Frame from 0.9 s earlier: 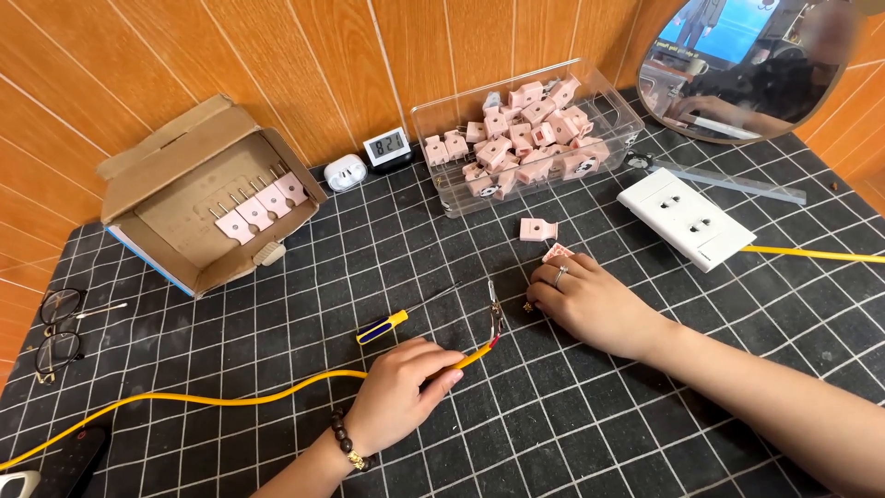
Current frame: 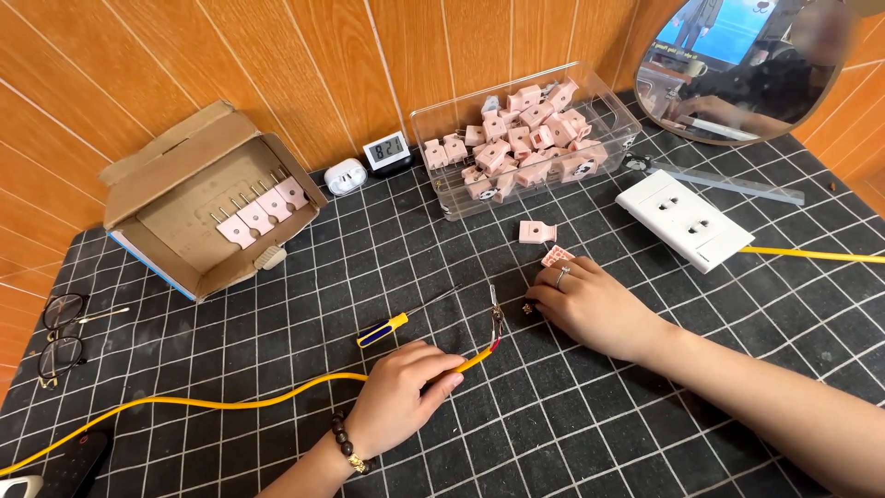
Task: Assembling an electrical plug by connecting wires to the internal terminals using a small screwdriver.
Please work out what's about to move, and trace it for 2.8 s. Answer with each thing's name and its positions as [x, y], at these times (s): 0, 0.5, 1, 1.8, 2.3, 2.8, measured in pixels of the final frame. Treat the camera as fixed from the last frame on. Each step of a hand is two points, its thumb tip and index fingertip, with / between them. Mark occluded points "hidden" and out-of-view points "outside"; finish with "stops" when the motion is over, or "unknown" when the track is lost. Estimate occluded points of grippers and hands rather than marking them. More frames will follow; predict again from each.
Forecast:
small metal plug pin: [527, 308] [528, 305] [519, 326] [516, 313] stops
right hand: [535, 309]/[530, 297] [538, 307]/[538, 302] [525, 330]/[519, 323] [527, 318]/[514, 300] stops

